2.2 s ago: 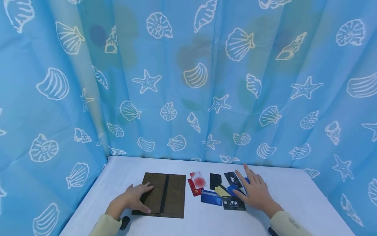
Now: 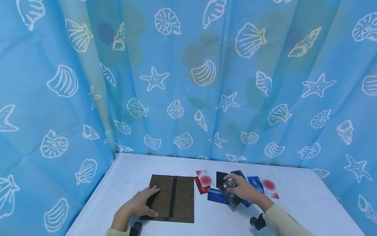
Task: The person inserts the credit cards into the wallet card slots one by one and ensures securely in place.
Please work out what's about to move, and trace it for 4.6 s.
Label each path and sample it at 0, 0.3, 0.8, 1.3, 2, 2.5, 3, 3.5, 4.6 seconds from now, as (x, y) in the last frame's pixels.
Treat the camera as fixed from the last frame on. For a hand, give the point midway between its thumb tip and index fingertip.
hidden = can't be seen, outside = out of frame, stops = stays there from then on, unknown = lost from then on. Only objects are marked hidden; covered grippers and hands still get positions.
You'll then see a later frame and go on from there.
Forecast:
black VIP card: (230, 193) (218, 186) (205, 177) (192, 174) (174, 176) (168, 180) (166, 183) (166, 184) (164, 187)
right hand: (227, 182) (218, 174) (208, 166) (195, 164) (180, 168) (175, 171) (172, 174) (170, 177) (169, 183)

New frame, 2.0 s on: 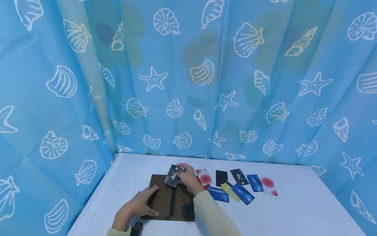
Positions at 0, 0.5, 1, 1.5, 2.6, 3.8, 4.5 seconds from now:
black VIP card: (174, 176) (168, 180) (166, 182) (166, 184) (164, 187) (163, 189) hidden
right hand: (180, 167) (175, 171) (172, 173) (170, 176) (169, 182) (168, 186) (167, 189)

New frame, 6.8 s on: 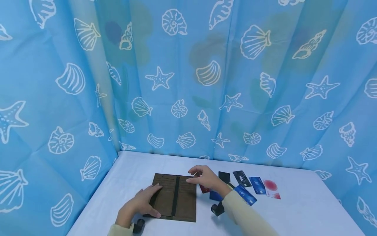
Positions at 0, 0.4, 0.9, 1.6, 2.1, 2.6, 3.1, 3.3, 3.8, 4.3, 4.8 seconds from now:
blue VIP card: (246, 195) (246, 195) (246, 195) (246, 195) (246, 195) (244, 195) (243, 195) (243, 196) (246, 193) (241, 187) (231, 181)
right hand: (191, 174) (202, 170) (218, 166) (234, 172) (240, 180) (239, 184) (239, 187) (239, 187) (240, 185) (239, 176) (232, 169)

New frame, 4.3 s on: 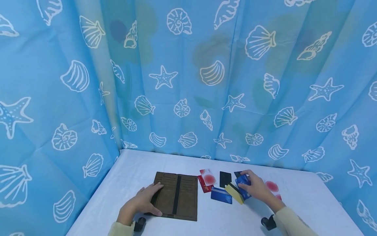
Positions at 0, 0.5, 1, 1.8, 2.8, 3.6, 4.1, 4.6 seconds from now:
blue VIP card: (244, 187) (234, 181) (225, 176) (219, 174) (206, 171) (193, 172) (183, 171) (177, 175)
right hand: (241, 177) (234, 170) (227, 164) (221, 162) (209, 160) (197, 162) (190, 163) (185, 167)

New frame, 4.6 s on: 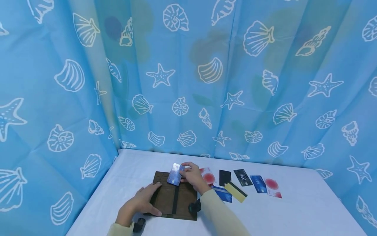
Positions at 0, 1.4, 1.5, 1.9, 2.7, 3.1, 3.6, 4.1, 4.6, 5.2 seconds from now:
blue VIP card: (176, 174) (170, 178) (170, 178) (169, 179) (168, 182) (168, 182) (168, 183) (167, 185) stops
right hand: (184, 166) (176, 171) (176, 171) (175, 173) (174, 178) (175, 179) (174, 180) (172, 182) stops

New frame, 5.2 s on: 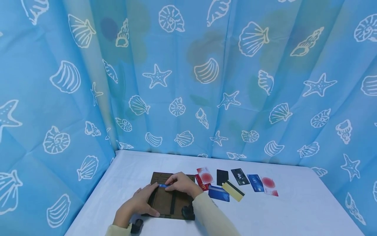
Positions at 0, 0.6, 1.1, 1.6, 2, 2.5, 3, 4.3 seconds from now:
right hand: (169, 184) (169, 185) (169, 185) (169, 184) (169, 184) (170, 179) (180, 173) (197, 166)

